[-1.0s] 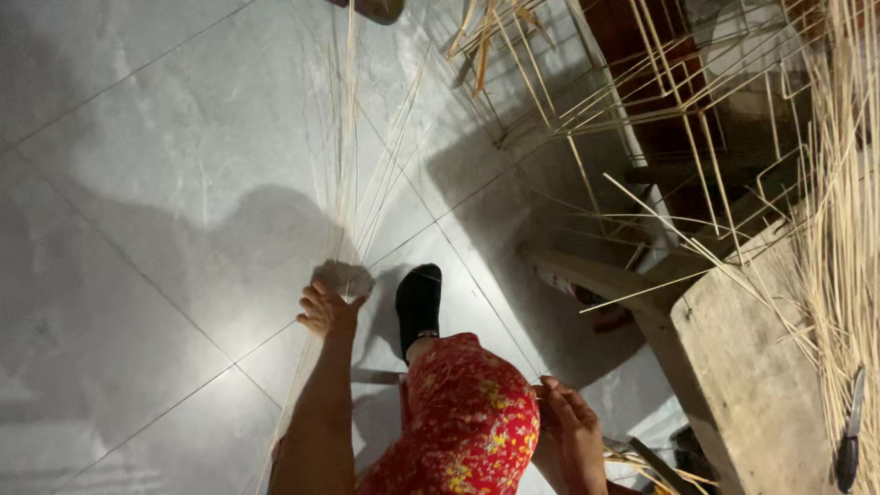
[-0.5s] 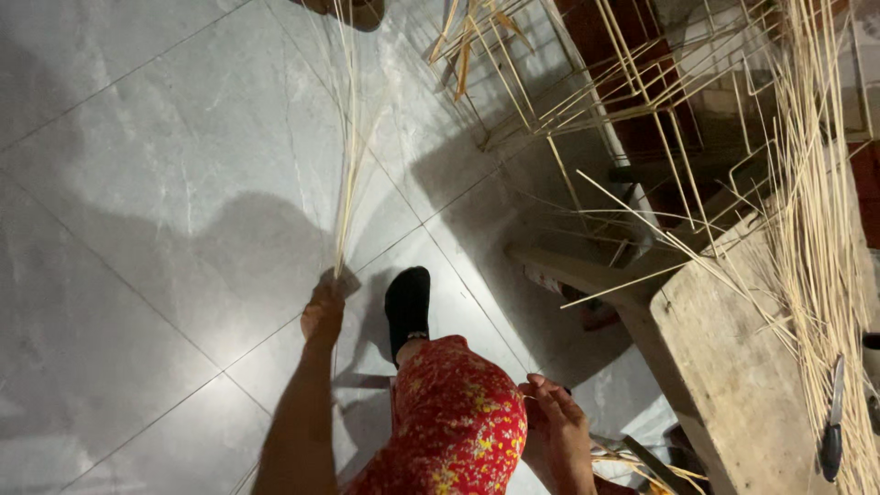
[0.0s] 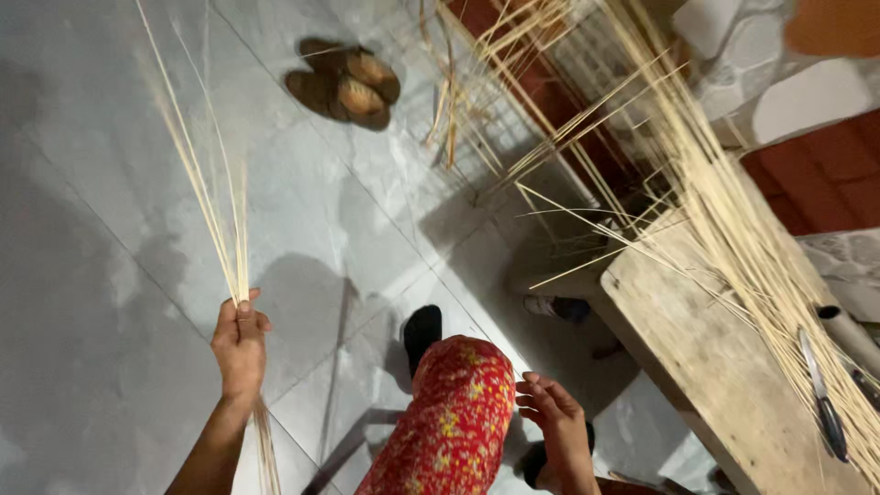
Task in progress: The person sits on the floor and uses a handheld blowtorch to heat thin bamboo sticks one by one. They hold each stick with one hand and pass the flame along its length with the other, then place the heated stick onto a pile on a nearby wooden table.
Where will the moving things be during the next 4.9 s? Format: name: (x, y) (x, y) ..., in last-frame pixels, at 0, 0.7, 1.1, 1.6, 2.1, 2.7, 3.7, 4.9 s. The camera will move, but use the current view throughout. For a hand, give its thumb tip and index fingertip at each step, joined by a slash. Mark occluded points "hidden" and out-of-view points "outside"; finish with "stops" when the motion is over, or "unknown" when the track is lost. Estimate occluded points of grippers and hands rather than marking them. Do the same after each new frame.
bundle of thin bamboo sticks: (236, 268) (698, 450) (728, 454) (688, 469) (681, 486) outside (640, 464) outside
left hand: (247, 306)/(260, 299) (482, 481)/(495, 479) outside (507, 484)/(512, 485) (551, 494)/(560, 494) outside (553, 493)/(563, 492) (577, 493)/(585, 494)
right hand: (538, 387)/(527, 378) outside/(688, 479) outside/(641, 490) outside/(701, 468) outside/(806, 450) outside outside outside/(848, 477)

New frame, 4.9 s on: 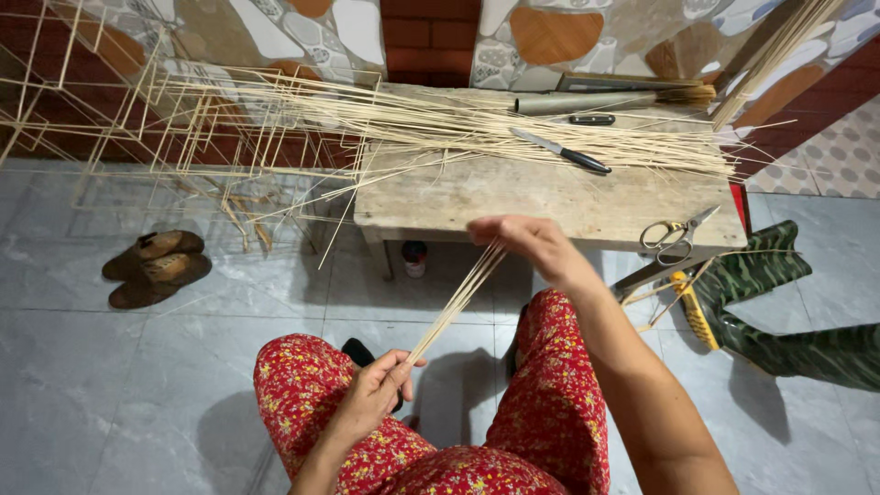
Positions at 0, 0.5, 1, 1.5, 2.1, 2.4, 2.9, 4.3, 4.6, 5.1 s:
bundle of thin bamboo sticks: (451, 311) (445, 304) (437, 287) (437, 291) (432, 286) (434, 288) (435, 284) (459, 293) (461, 295) (471, 265)
left hand: (407, 364)/(424, 360) (405, 358)/(421, 356) (406, 337)/(422, 336) (406, 338)/(419, 337) (407, 339)/(414, 333) (409, 337)/(418, 332) (409, 336)/(417, 331) (425, 344)/(436, 335) (426, 347)/(436, 338) (431, 320)/(439, 315)
right hand: (513, 215)/(485, 210) (512, 225)/(483, 208) (457, 295)/(449, 288) (488, 249)/(484, 254) (456, 276)/(453, 259) (452, 277)/(452, 270) (512, 239)/(512, 231) (499, 270)/(497, 251) (494, 279)/(491, 255) (479, 256)/(481, 250)

